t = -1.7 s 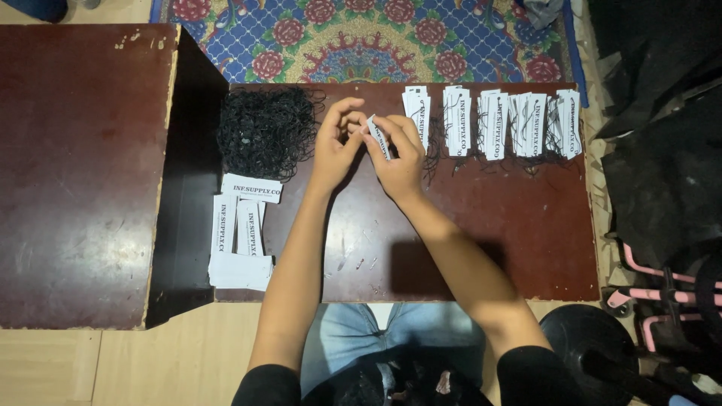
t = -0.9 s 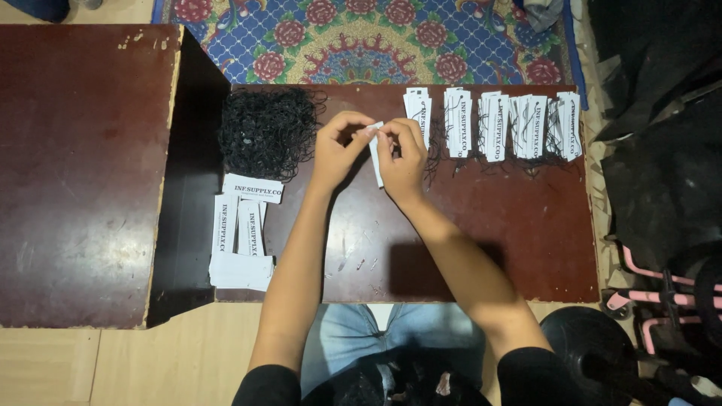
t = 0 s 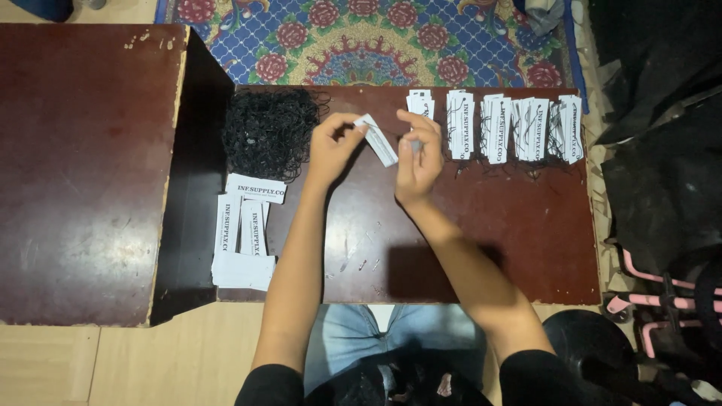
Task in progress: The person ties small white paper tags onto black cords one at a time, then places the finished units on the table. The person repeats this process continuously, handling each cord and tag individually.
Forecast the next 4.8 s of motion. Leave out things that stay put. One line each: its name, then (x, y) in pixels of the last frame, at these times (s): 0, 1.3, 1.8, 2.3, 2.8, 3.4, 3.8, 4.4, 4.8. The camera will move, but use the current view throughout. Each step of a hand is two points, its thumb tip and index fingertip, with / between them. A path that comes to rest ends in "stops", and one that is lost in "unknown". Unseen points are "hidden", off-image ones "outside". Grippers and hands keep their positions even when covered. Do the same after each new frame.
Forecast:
white paper tag with black cord: (377, 140) (426, 106) (568, 108) (571, 130) stops
left hand: (366, 129)/(365, 121) (340, 110)/(344, 106) (345, 112)/(347, 109) (344, 113)/(347, 109) (329, 113)/(331, 109) (321, 132)/(323, 127) (288, 127)/(286, 111) (271, 131)/(258, 111) (272, 120)/(267, 107)
right hand: (406, 136)/(401, 142) (421, 118)/(430, 121) (543, 122)/(558, 122) (494, 142)/(508, 141) (454, 118)/(464, 129) (395, 139)/(402, 145) stops

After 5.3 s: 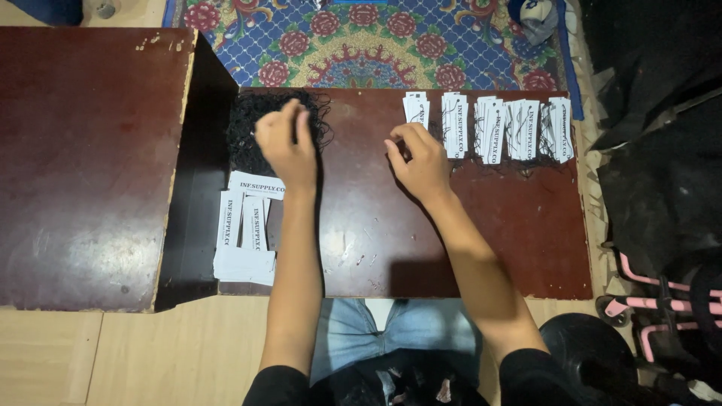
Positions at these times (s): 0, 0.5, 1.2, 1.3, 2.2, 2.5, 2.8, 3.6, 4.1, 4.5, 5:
white paper tag: (257, 186) (257, 186) (257, 186) (257, 186) (257, 186) (257, 186) (257, 186) (257, 186) (323, 127) (371, 131) (382, 131)
thin black cord: hidden (372, 140) (372, 144) (383, 142) (356, 160) (352, 149) (353, 156) (357, 173) (358, 175) stops
left hand: (305, 113)/(298, 103) (381, 144)/(377, 129) (353, 127)/(352, 135) (375, 142)/(373, 158) (337, 120)/(342, 116) (342, 119)/(341, 114) (358, 124)/(357, 120) (355, 125)/(356, 121) (352, 128)/(354, 121) (357, 124)/(361, 114) (364, 124)/(369, 116)
right hand: (387, 140)/(392, 139) (377, 150)/(376, 135) (393, 136)/(388, 131) (394, 134)/(388, 130) (366, 197)/(375, 201) (347, 202)/(359, 201) (312, 196)/(325, 191) (279, 190)/(268, 179) (331, 150)/(324, 104) (388, 152)/(370, 116) (393, 151)/(377, 113)

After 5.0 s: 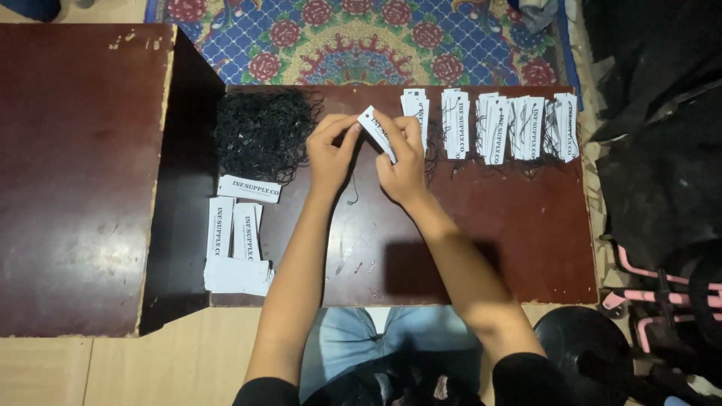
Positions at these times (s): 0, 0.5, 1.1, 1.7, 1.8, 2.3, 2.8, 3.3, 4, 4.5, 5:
white paper tag: (378, 133) (372, 135) (372, 152) (375, 155) (370, 156) (350, 131) (342, 128) (348, 126) (401, 134) (481, 111) (495, 132)
thin black cord: (354, 184) (356, 185) (356, 189) (355, 194) (354, 195) (349, 139) (345, 132) (351, 131) (399, 127) hidden hidden
left hand: (359, 125)/(364, 117) (360, 125)/(363, 118) (369, 130)/(372, 127) (376, 134)/(382, 130) (377, 133)/(381, 130) (338, 115)/(342, 114) (322, 109)/(325, 107) (338, 112)/(336, 110) (349, 119)/(362, 129) (351, 114)/(360, 130) (334, 110)/(342, 114)
right hand: (389, 153)/(373, 114) (381, 155)/(366, 119) (373, 135)/(374, 127) (382, 130)/(382, 129) (381, 132)/(381, 131) (361, 160)/(362, 170) (364, 155)/(365, 160) (359, 152)/(366, 152) (391, 136)/(402, 138) (472, 115)/(478, 120) (451, 127)/(460, 124)

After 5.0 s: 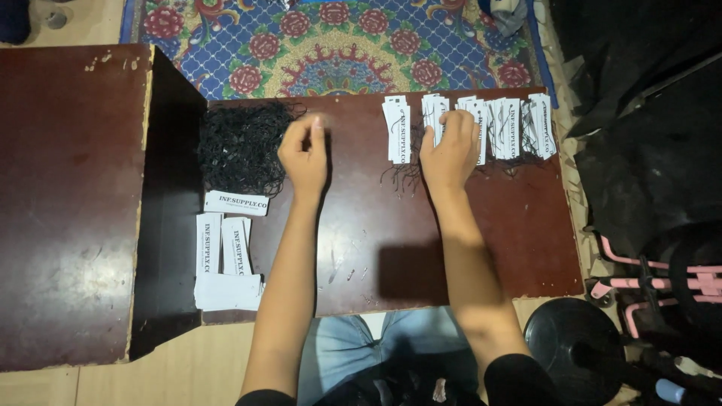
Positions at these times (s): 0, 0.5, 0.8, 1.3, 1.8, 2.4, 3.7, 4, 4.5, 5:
left hand: (317, 119)/(325, 123) (281, 122)/(279, 108) (302, 131)/(302, 126) (282, 142)/(272, 126) (258, 153)/(252, 131) (253, 150)/(246, 133) (267, 146)/(264, 142) (272, 130)/(271, 129) (346, 146)/(348, 143) (309, 142)/(311, 136)
right hand: (433, 130)/(441, 127) (428, 121)/(433, 125) (371, 142)/(372, 146) (355, 152)/(357, 155) (358, 150)/(358, 154) (358, 151)/(358, 156) (357, 152)/(358, 156) (357, 151)/(357, 155) (361, 147)/(359, 136) (380, 136)/(375, 131)

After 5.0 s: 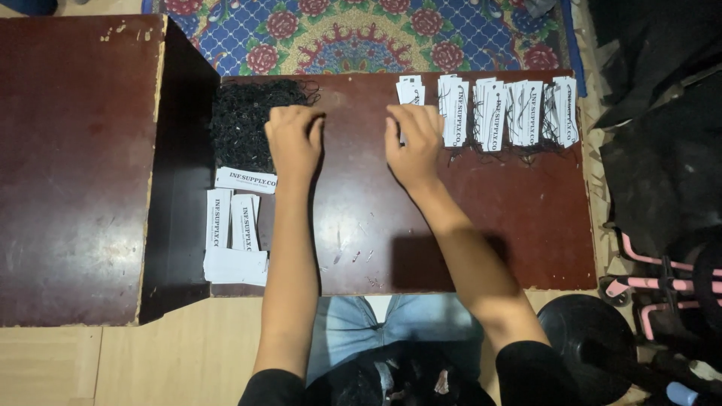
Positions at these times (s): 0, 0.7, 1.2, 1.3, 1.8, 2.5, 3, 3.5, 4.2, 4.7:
left hand: (320, 122)/(322, 116) (303, 119)/(295, 112) (287, 104)/(282, 114) (283, 102)/(277, 118) (250, 100)/(253, 118) (287, 117)/(285, 112) (294, 121)/(288, 112) (293, 119)/(290, 116) (294, 98)/(289, 107) (302, 103)/(297, 100)
right hand: (391, 118)/(387, 112) (428, 104)/(421, 99) (427, 104)/(421, 99) (424, 105)/(418, 101) (416, 107)/(408, 104) (410, 109)/(402, 107) (407, 110)/(400, 108) stops

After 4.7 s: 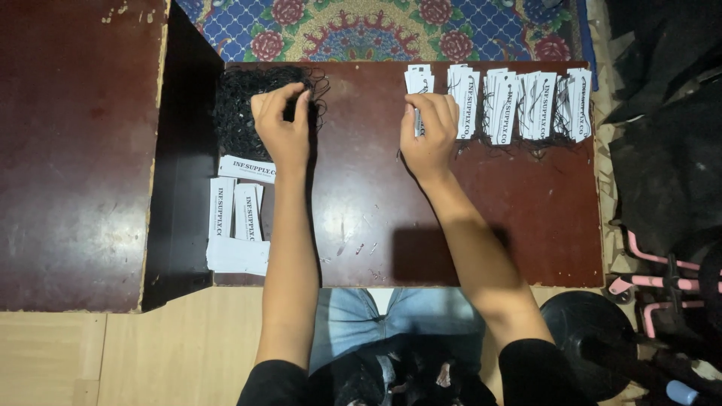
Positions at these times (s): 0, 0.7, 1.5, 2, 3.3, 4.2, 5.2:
white paper tag: (248, 169) (248, 169) (248, 169) (248, 169) (248, 169) (248, 169) (253, 147)
thin black cord: hidden (321, 102) (360, 120) (359, 117) (345, 132) (341, 179) hidden
left hand: (307, 90)/(302, 86) (314, 90)/(318, 102) (348, 107)/(345, 116) (314, 92)/(316, 96) (341, 91)/(342, 84) (363, 104)/(364, 100) (357, 102)/(356, 99)
right hand: (411, 102)/(404, 99) (395, 111)/(390, 109) (373, 119)/(374, 120) (402, 110)/(396, 113) (344, 186)/(350, 193) (280, 177)/(268, 169) (279, 148)/(279, 137)

